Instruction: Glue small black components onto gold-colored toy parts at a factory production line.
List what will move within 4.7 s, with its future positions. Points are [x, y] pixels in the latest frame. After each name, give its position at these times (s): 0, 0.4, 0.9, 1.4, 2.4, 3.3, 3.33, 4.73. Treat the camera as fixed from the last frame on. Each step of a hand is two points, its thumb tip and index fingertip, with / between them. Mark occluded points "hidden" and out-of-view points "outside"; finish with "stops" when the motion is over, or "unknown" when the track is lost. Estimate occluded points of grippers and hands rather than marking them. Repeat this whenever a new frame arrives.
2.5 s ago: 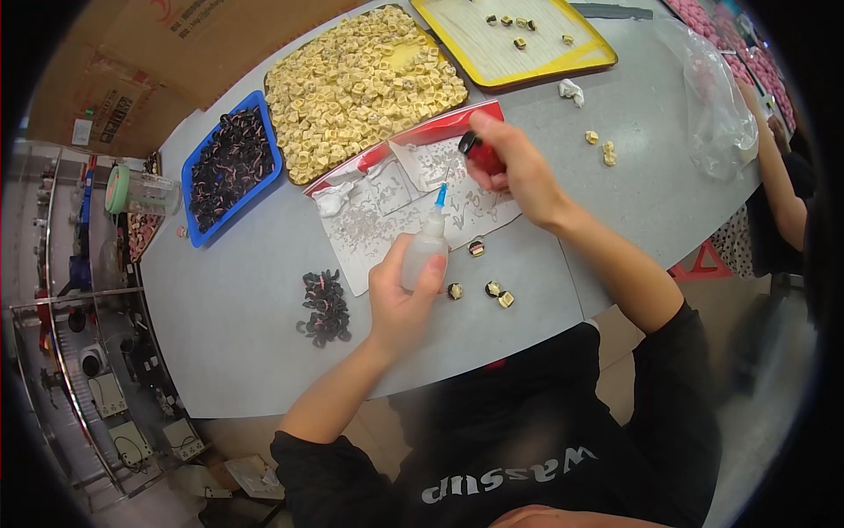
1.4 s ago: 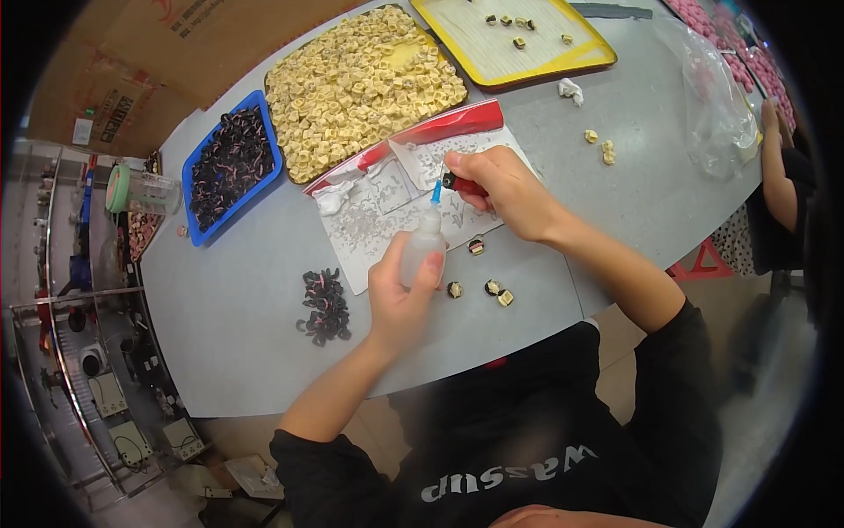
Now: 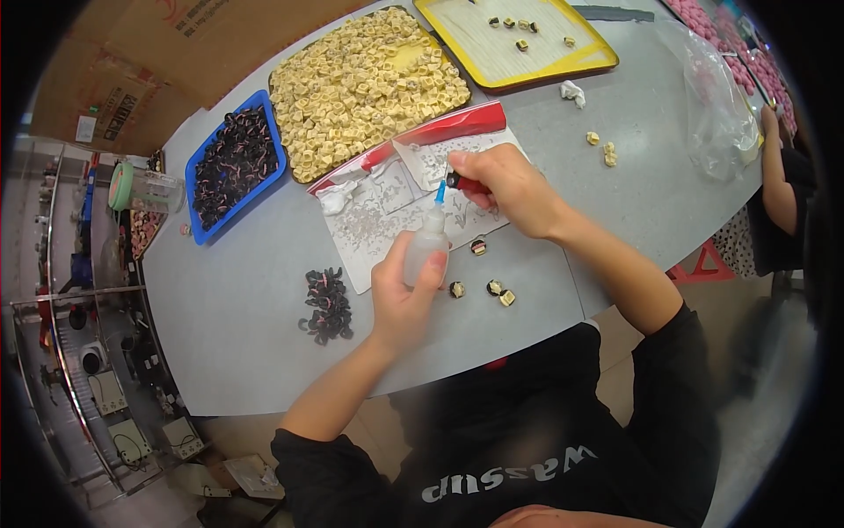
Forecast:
clear glue bottle with blue nozzle: [427, 246] [429, 245] [410, 245] [401, 234] [387, 199] [620, 234] [624, 236] [499, 114]
red lighter: [471, 186] [472, 175] [521, 120] [527, 139] [557, 155] stops
left hand: [440, 254]/[442, 249] [441, 255]/[443, 252] [422, 251]/[429, 243] [414, 245]/[423, 229] [400, 231]/[401, 214] [302, 312]/[289, 288] [305, 317]/[293, 295] [428, 251]/[421, 241]
right hand: [459, 149]/[489, 197] [460, 147]/[481, 190] [523, 129]/[526, 119] [541, 156]/[542, 144] [491, 255]/[485, 230] [616, 234]/[609, 208] [624, 238]/[616, 212] [513, 103]/[492, 102]

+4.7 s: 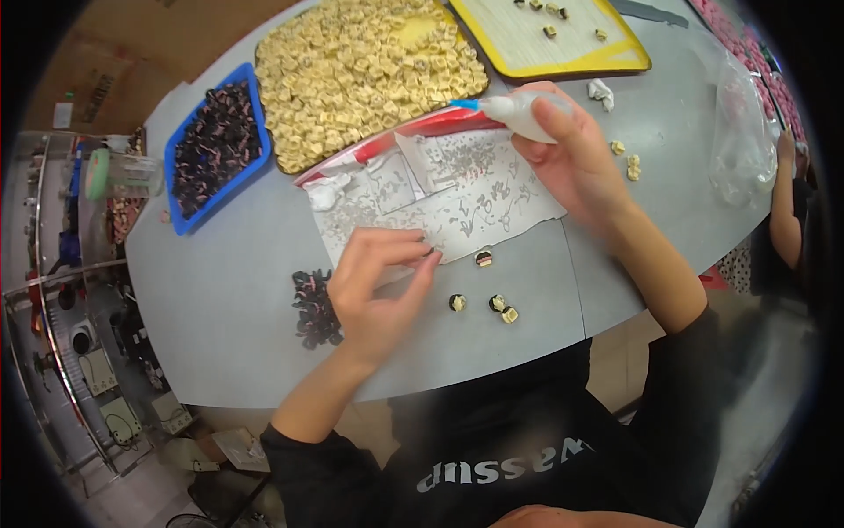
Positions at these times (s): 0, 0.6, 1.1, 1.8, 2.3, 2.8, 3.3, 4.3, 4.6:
clear glue bottle with blue nozzle: [525, 114] [533, 134] [529, 147] [504, 178] [501, 185] [506, 181] [522, 157] [504, 166] [500, 174]
small curved black component: [430, 251] [413, 238] [408, 238] [414, 239] [416, 240] [416, 240] [416, 240] [430, 245] [430, 244]
left hand: [428, 258]/[422, 249] [418, 243]/[407, 233] stops
right hand: [546, 105]/[517, 97] [551, 94]/[512, 99] [527, 115]/[507, 116] [494, 166]/[491, 159] [486, 178]/[485, 171] [488, 175]/[487, 171] [514, 130]/[501, 131] [508, 140]/[484, 137] [499, 156]/[482, 145]

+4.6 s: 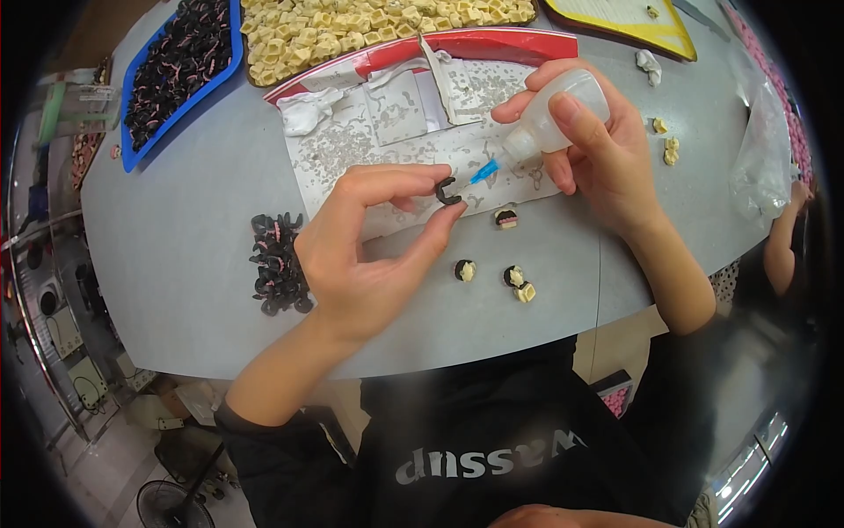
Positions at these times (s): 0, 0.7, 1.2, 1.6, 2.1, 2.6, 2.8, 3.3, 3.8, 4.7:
clear glue bottle with blue nozzle: [555, 116] [554, 120] [557, 117] [562, 112] [568, 106] [497, 146] [500, 136] [496, 120] stops
small curved black component: [444, 191] [443, 192] [448, 196] [448, 195] [423, 178] [383, 160] [389, 164] [390, 167] [420, 189] [473, 256]
small pale gold toy part: [658, 125] [658, 125] [658, 125] [658, 125] [658, 125] [658, 125] [658, 125] [649, 124] [600, 108] [489, 253]
left hand: [448, 209]/[420, 180] [451, 206]/[422, 182] [450, 216]/[423, 187] [450, 216]/[423, 187] [438, 198]/[402, 175] [400, 181]/[347, 167] [407, 187]/[357, 171] [403, 185]/[365, 173] [427, 200]/[392, 193] [468, 265]/[449, 268]

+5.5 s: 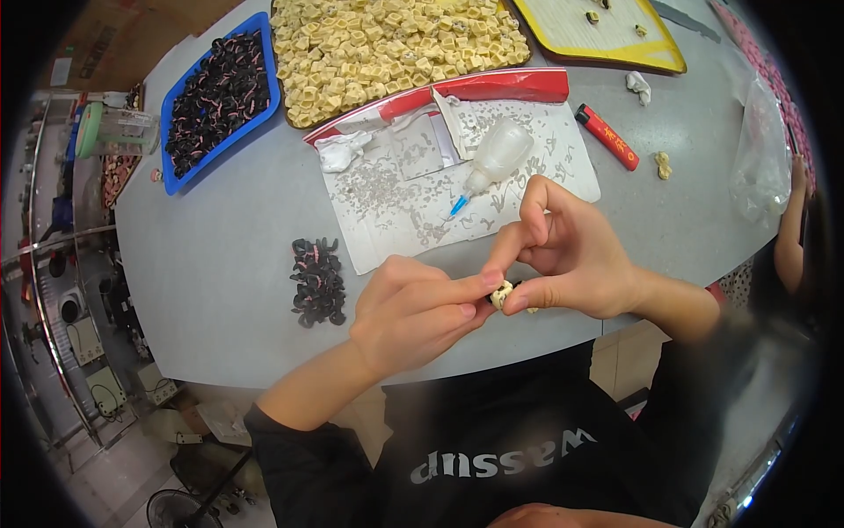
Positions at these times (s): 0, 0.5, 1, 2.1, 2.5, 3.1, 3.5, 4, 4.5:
small curved black component: hidden hidden hidden [499, 309] [497, 305] [490, 306] [477, 293] [492, 315] [493, 328]
small pale gold toy part: [501, 294] [502, 299] [509, 331] [505, 308] [502, 302] [497, 306] [486, 292] [497, 316] [498, 328]
left hand: [489, 298]/[463, 317] [489, 306]/[489, 303] [492, 341]/[483, 342] [501, 331]/[450, 258] [495, 327]/[461, 259] [489, 327]/[449, 265] [487, 302]/[432, 295] [496, 328]/[463, 328] [491, 353]/[458, 328]
right hand: [515, 313]/[544, 234] [515, 318]/[551, 231] [524, 351]/[550, 250] [518, 321]/[495, 284] [511, 318]/[496, 284] [501, 316]/[498, 286] [512, 310]/[504, 269] [514, 335]/[507, 301] [517, 343]/[508, 312]

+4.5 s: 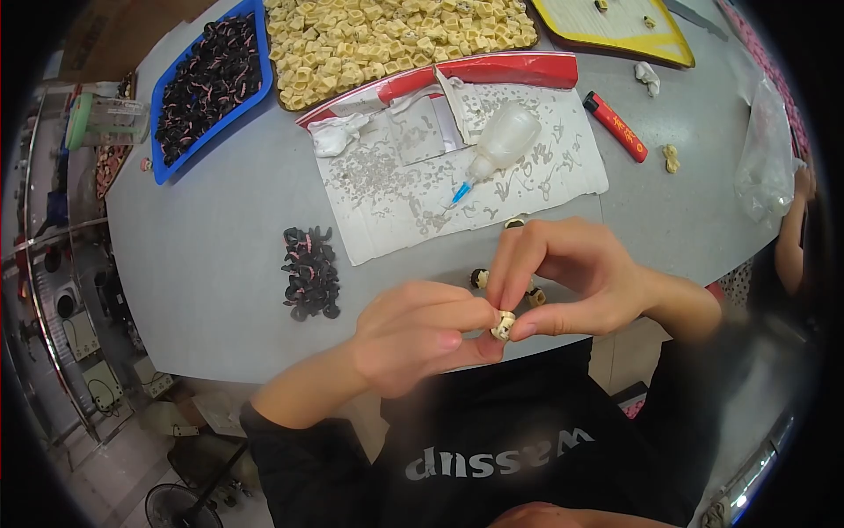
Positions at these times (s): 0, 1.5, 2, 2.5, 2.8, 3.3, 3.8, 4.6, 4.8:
clear glue bottle with blue nozzle: [505, 140] [505, 140] [505, 140] [510, 148] [504, 153] [535, 125] [551, 55] [566, 55] [567, 55]
small curved black component: [498, 325] [495, 271] [498, 267] [505, 265] stops
small pale gold toy part: [504, 325] [502, 271] [503, 266] stops
left hand: [493, 349]/[463, 327] [497, 292]/[470, 251] [490, 276]/[502, 266] [428, 262]/[440, 268] [275, 238]/[267, 214] [290, 242]/[291, 226] [280, 234]/[277, 216] [287, 233]/[285, 232] [274, 234]/[270, 230]
right hand: [522, 340]/[514, 307] [561, 231]/[558, 200] [604, 93]/[601, 68] [532, 174]/[515, 131] [527, 173]/[510, 136] [541, 149]/[539, 100] [565, 88]/[548, 45] [583, 84]/[552, 45] [582, 82]/[551, 44]

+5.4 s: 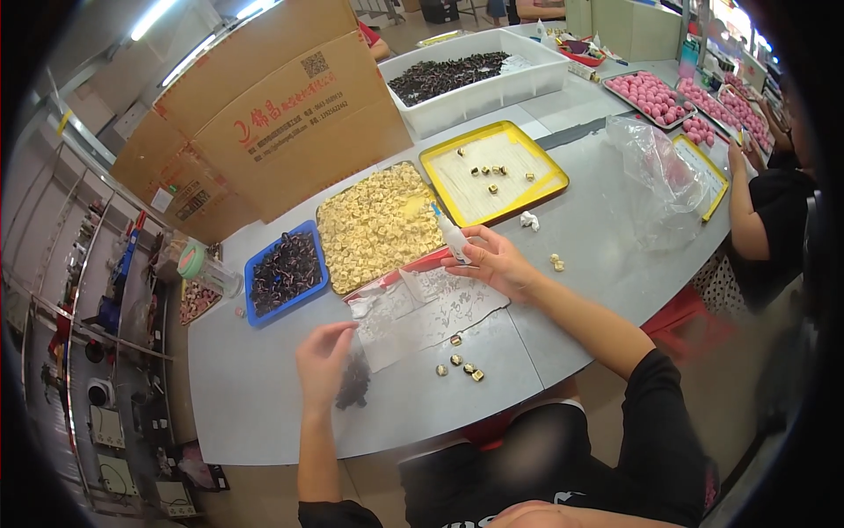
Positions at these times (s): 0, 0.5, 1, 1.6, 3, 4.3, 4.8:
clear glue bottle with blue nozzle: [455, 239] [459, 245] [456, 273] [449, 292] stops
small curved black component: [355, 325] [387, 328] [422, 332] [414, 330] hidden [418, 333] [416, 334]
left hand: [347, 334]/[349, 326] [429, 336]/[434, 323] [436, 341]/[411, 316] [431, 338]/[394, 320] unknown
right hand: [468, 245]/[457, 236] [476, 236]/[461, 241] [465, 262]/[464, 264] [455, 281]/[456, 279] stops

